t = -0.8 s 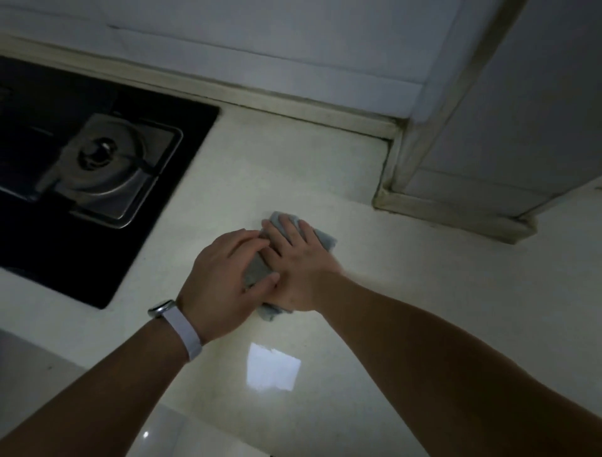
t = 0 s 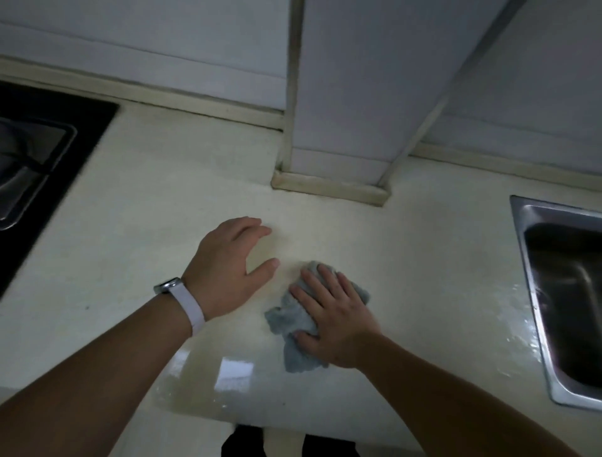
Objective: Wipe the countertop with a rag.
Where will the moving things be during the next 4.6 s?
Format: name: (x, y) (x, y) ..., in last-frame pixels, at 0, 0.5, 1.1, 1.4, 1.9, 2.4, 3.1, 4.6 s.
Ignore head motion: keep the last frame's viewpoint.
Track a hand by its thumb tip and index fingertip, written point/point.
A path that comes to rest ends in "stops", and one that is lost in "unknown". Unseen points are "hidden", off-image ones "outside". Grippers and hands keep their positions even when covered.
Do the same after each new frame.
gray-blue rag: (313, 316) (445, 309) (457, 316) (447, 319) (465, 323) (511, 236) (487, 219) (455, 186)
left hand: (276, 260)/(265, 237) (411, 269)/(388, 240) (446, 293)/(428, 261) (450, 289)/(429, 258) (449, 304)/(438, 304) (488, 245)/(483, 242) (457, 207)/(459, 204) (437, 178)/(424, 150)
right hand: (292, 328)/(292, 282) (427, 311)/(429, 273) (468, 285)/(460, 262) (460, 293)/(448, 261) (492, 281)/(492, 278) (560, 218)/(544, 208) (537, 204)/(519, 204) (489, 167)/(486, 164)

